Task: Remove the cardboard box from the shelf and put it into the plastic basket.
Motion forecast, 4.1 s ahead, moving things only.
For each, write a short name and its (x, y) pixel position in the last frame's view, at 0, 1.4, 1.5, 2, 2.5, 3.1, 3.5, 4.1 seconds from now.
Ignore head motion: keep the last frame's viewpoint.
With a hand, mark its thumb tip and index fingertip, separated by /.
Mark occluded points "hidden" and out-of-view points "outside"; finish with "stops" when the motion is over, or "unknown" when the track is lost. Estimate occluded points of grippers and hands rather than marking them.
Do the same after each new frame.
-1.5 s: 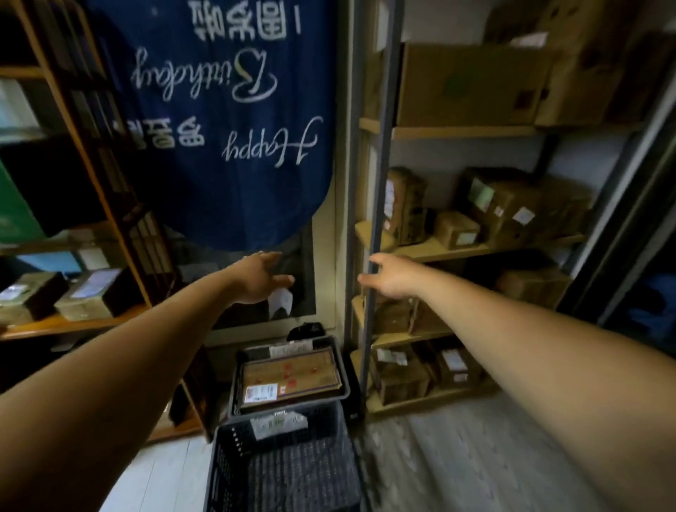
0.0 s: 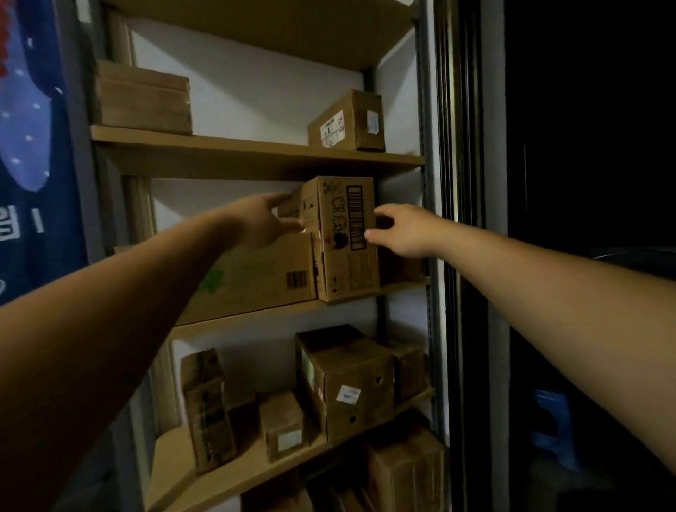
small taped cardboard box with shipping label: (348, 123) (372, 124) (370, 121) (363, 106) (337, 95) (345, 133) (353, 138) (377, 138)
left hand: (305, 221)/(294, 187) (371, 137)/(353, 139) (371, 136)/(355, 141) (365, 113)/(349, 109) (324, 105)/(313, 95) (336, 113)/(324, 108) (330, 136)/(323, 136) (342, 198)/(342, 169)
right hand: (362, 231)/(373, 206) (377, 135)/(384, 128) (373, 134)/(378, 127) (366, 119)/(373, 110) (342, 115)/(361, 93) (372, 100)/(370, 112) (373, 142)/(369, 144) (378, 197)/(379, 175)

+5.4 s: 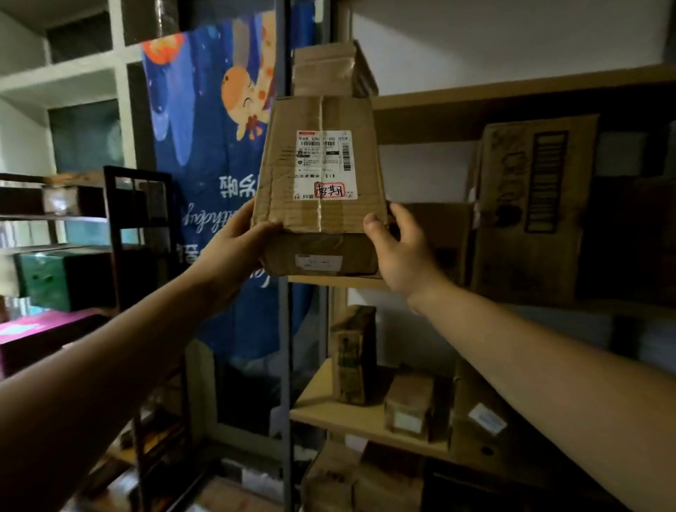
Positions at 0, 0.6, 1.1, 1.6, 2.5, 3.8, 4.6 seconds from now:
small taped cardboard box with shipping label: (322, 185) (168, 323) (178, 363) (157, 373) (174, 440) (177, 499) (105, 445)
left hand: (280, 215)/(282, 190) (134, 355)/(142, 330) (146, 394)/(151, 375) (130, 401)/(140, 385) (149, 461)/(160, 446) (163, 504)/(167, 489) (126, 419)/(142, 402)
right hand: (363, 213)/(360, 206) (206, 349)/(225, 335) (197, 383)/(210, 374) (170, 397)/(184, 392) (179, 465)/(195, 459) (184, 511)/(202, 506) (148, 414)/(174, 415)

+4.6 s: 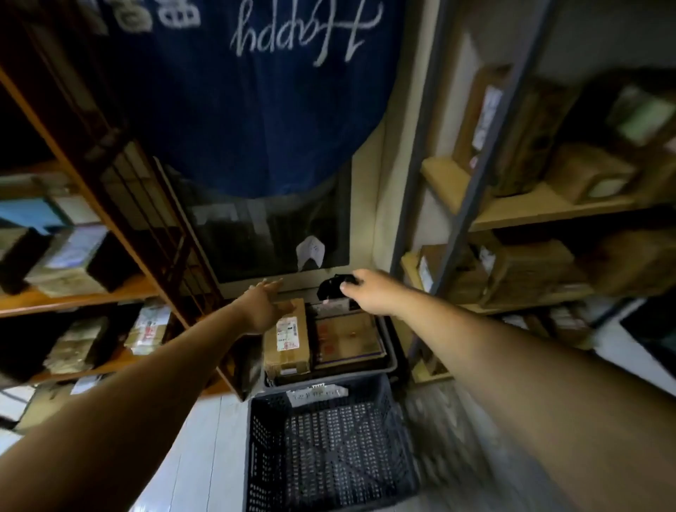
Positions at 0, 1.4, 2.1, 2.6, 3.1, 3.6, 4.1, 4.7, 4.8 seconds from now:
left hand: (296, 301)/(279, 276) outside outside outside outside outside outside outside outside
right hand: (338, 282)/(351, 270) outside outside outside outside outside outside outside outside

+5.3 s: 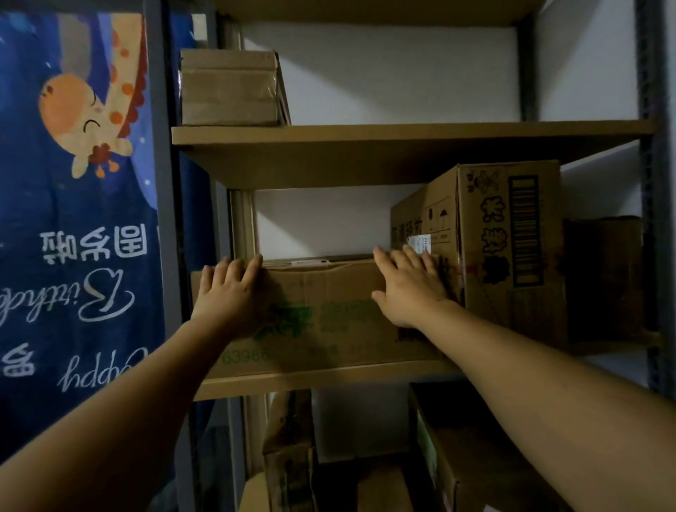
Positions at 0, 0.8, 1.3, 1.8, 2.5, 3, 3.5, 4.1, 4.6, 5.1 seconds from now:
wide cardboard box with green print: (320, 315) (292, 313) stops
tall cardboard box with large barcode: (496, 253) (496, 253) (491, 263) (557, 272) (652, 330) outside outside (656, 267) (595, 272) (519, 262)
left hand: (278, 308)/(259, 246) (465, 290)/(431, 230) (518, 280)/(473, 245) (598, 307)/(518, 249) outside/(616, 269) outside outside/(651, 288) (671, 279)/(623, 248) (600, 352)/(602, 252) (520, 326)/(507, 253)
right hand: (371, 287)/(376, 240) (533, 273)/(569, 213) (544, 273)/(569, 223) (644, 297)/outside outside outside outside outside (645, 329)/(645, 235) (562, 318)/(546, 257)

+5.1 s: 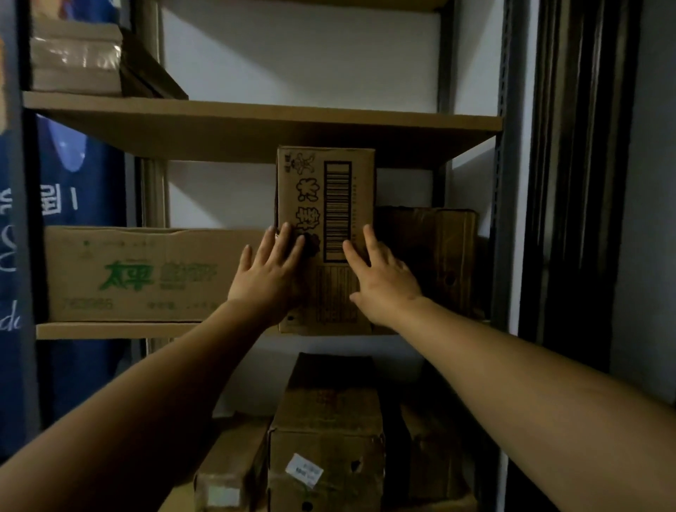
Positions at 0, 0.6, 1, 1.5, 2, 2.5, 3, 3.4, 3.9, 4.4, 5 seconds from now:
brown cardboard box with purple print and stickers: (431, 257) (431, 257) (431, 257) (443, 262) (455, 252) (465, 240) (477, 238) (490, 247) (487, 242) (488, 273) (489, 272)
left hand: (307, 294)/(301, 229) (347, 267)/(343, 213) (421, 249)/(418, 202) (399, 242)/(394, 193) (420, 238)/(411, 201) (424, 223)/(399, 203) (425, 241)/(393, 231) (435, 278)/(392, 244) (428, 312)/(383, 269) (426, 239)/(404, 217) (424, 258)/(400, 256)
right hand: (352, 291)/(345, 236) (386, 275)/(394, 226) (445, 245)/(457, 201) (443, 234)/(448, 196) (469, 217)/(466, 210) (494, 230)/(502, 229) (493, 250)/(515, 226) (512, 281)/(537, 249) (509, 309)/(541, 267) (511, 246)/(520, 228) (512, 262)/(530, 249)

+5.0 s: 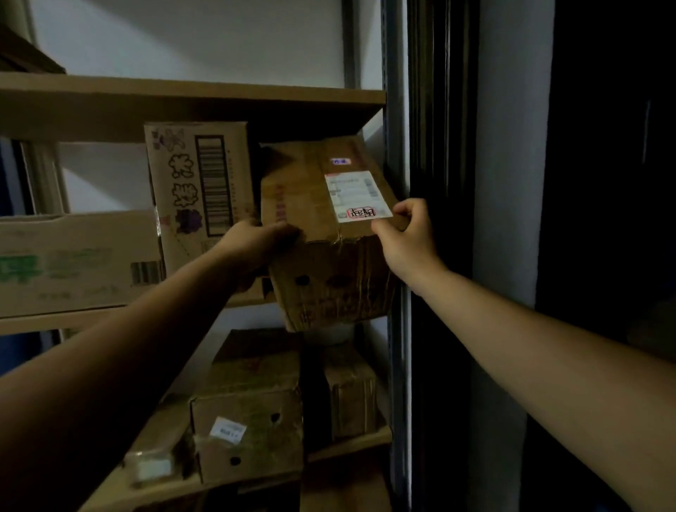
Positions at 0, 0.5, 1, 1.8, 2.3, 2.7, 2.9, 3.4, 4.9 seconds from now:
brown cardboard box with purple print and stickers: (328, 229) (314, 183) (119, 163) hidden outside outside outside outside outside
left hand: (297, 224)/(283, 225) (253, 302)/(236, 229) (26, 481)/outside unknown
right hand: (375, 222)/(391, 209) (388, 323)/(411, 248) (306, 482)/(397, 285) unknown

